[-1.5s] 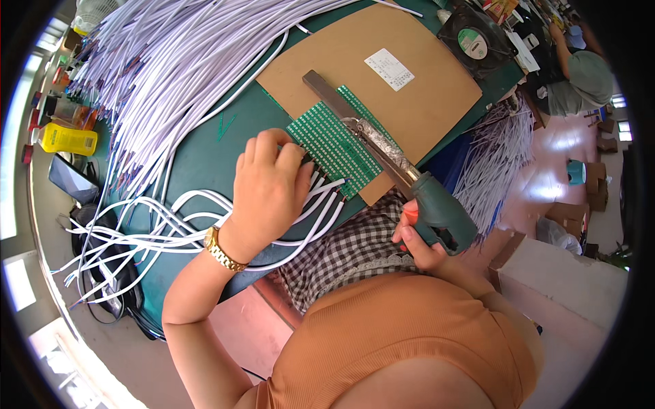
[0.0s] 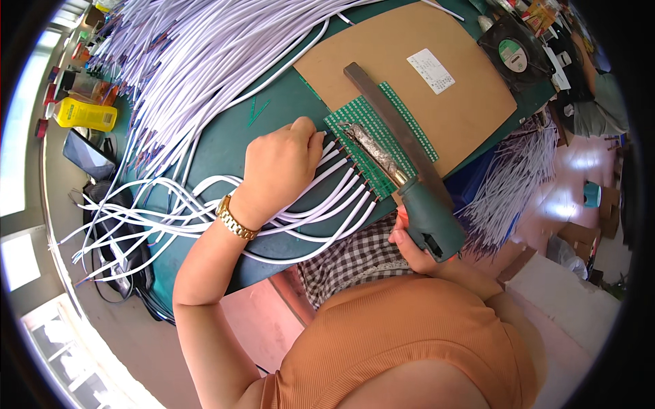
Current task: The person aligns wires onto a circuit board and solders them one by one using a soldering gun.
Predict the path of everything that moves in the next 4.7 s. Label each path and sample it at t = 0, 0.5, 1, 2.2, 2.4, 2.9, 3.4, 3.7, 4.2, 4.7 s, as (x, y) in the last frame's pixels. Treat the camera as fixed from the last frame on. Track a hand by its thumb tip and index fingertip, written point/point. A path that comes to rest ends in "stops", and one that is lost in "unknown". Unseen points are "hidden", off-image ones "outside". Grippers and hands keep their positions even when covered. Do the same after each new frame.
green soldering gun: (414, 196) (414, 192) (410, 193) (451, 190) (475, 179) (487, 162) (500, 146) (508, 153) (455, 169) (410, 186)
white cable: hidden hidden hidden hidden hidden hidden (52, 260) (117, 163) (153, 176) (179, 165)
left hand: (317, 137)/(307, 140) (323, 138)/(307, 143) (320, 138)/(309, 143) (321, 138)/(306, 142) (318, 141)/(303, 142) (225, 46)/(221, 39) (82, 211)/(80, 197) (213, 107)/(204, 103) (211, 109)/(205, 106) (303, 126)/(297, 124)
right hand: (396, 234)/(396, 210) (398, 230)/(399, 220) (395, 232)/(396, 230) (426, 237)/(427, 209) (450, 228)/(453, 201) (469, 214)/(468, 184) (479, 194)/(480, 169) (482, 208)/(480, 176) (437, 232)/(435, 197) (390, 227)/(391, 206)

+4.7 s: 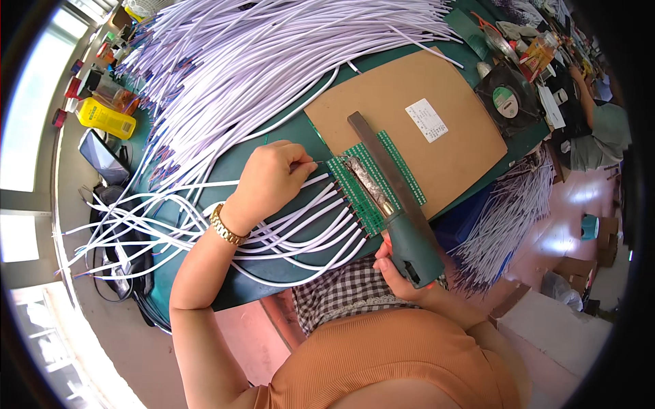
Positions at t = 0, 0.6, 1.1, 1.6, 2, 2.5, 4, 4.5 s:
green soldering gun: (400, 225) (400, 226) (404, 222) (403, 220) (400, 217) (403, 217) (393, 217) (387, 217)
white cable: (194, 186) (207, 187) stops
left hand: (308, 165)/(303, 163) (317, 172)/(308, 171) (319, 169)/(310, 168) stops

